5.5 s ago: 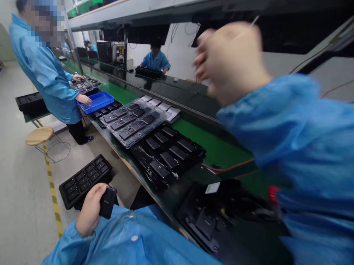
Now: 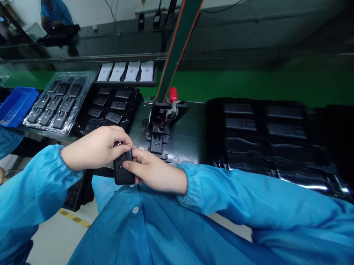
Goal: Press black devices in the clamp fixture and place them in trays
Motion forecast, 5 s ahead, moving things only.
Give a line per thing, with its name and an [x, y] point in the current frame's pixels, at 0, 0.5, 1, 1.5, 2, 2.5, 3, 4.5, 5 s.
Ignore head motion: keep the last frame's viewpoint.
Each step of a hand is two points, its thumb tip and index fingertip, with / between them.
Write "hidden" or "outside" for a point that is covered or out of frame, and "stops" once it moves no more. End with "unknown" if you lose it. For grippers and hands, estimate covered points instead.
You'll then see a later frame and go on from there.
black device with clip: [124, 166] [128, 163] [131, 162] [136, 160] [133, 160] [133, 159] [133, 154] [134, 146] [135, 145]
left hand: [128, 145]/[130, 151] [134, 144]/[134, 149] [138, 142]/[138, 147] [142, 140]/[143, 145] [140, 138]/[141, 141] [142, 137]/[141, 142] [141, 132]/[141, 136] [140, 130]/[141, 132] [140, 127]/[142, 130]
right hand: [122, 163]/[126, 166] [125, 160]/[129, 162] [127, 157]/[133, 160] [132, 155]/[138, 158] [132, 151]/[136, 153] [132, 150]/[134, 152] [130, 146]/[133, 149] [132, 139]/[135, 143] [133, 138]/[137, 142]

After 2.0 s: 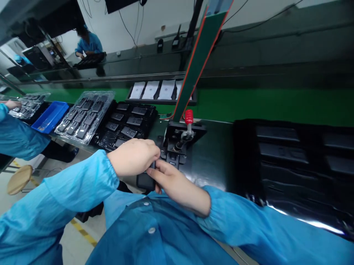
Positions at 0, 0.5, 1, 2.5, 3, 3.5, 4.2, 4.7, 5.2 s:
black device with clip: [145, 179] [145, 178] [145, 172] [147, 165] stops
left hand: [154, 157]/[154, 161] [155, 157]/[154, 162] [154, 151]/[154, 156] [154, 150]/[155, 152] stops
right hand: [145, 170]/[149, 172] [144, 168]/[146, 171] [143, 164]/[146, 167] [146, 157]/[149, 161] stops

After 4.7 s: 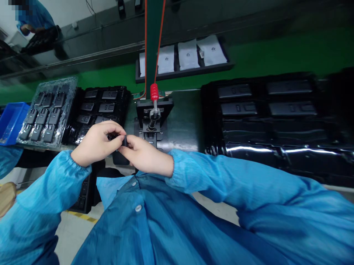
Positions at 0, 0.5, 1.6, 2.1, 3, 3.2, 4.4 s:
black device with clip: [120, 154] [120, 155] [120, 154] [120, 156] [115, 150] [110, 149] [101, 125]
left hand: [122, 137]/[125, 137] [121, 136]/[124, 139] [122, 137]/[124, 136] [123, 137]/[124, 140] [113, 144]/[115, 140] [110, 143]/[111, 139] [99, 123]/[96, 124]
right hand: [117, 147]/[121, 150] [117, 147]/[122, 150] [117, 148]/[121, 151] [117, 149]/[123, 152] [114, 149]/[115, 152] [111, 148]/[115, 152] [143, 90]/[144, 90]

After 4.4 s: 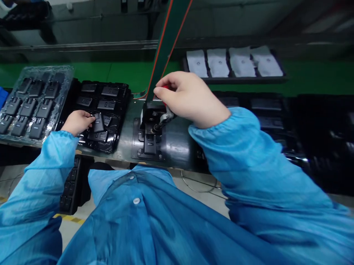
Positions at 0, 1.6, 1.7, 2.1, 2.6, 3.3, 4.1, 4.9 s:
black device with clip: [150, 144] hidden hidden hidden hidden [151, 145] [158, 166] [211, 158]
red-handled clamp lever: [165, 89] [175, 146] [177, 149] [140, 156] [172, 117] [167, 95] stops
left hand: [97, 120]/[92, 120] [203, 166]/[213, 150] [207, 169]/[224, 158] unknown

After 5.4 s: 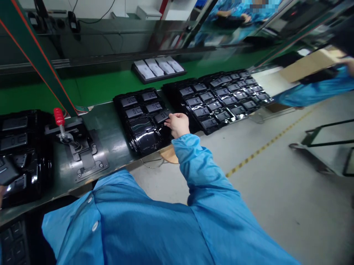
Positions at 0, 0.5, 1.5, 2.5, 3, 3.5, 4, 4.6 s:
black device with clip: [8, 171] [2, 174] [4, 170] [84, 162] [86, 162] [87, 162] [86, 161] [77, 165]
red-handled clamp lever: [59, 116] [59, 116] [59, 116] [59, 116] [59, 116] [59, 116] [57, 119] [54, 138]
right hand: [169, 114]/[172, 116] [169, 119]/[169, 121] [109, 145]/[112, 148] [114, 151]/[117, 155] [116, 153]/[119, 158] [87, 131]/[90, 130] [43, 113]/[51, 112] [22, 126]/[46, 138]

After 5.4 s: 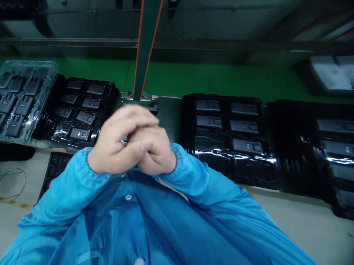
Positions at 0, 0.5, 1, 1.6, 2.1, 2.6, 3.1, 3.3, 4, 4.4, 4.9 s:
black device with clip: hidden hidden hidden [133, 143] [129, 145] [131, 164] [145, 170] [170, 170] [210, 139] stops
red-handled clamp lever: [136, 142] [138, 154] [137, 143] [139, 94] stops
right hand: [129, 148]/[128, 156] [117, 144]/[114, 144] [125, 153]/[125, 152] [156, 106]/[154, 109] [149, 155]/[147, 157] [137, 159]/[138, 154] [153, 168]/[155, 159] [184, 165]/[184, 159] [225, 141]/[229, 143] [193, 156]/[188, 153] [120, 187]/[119, 182]

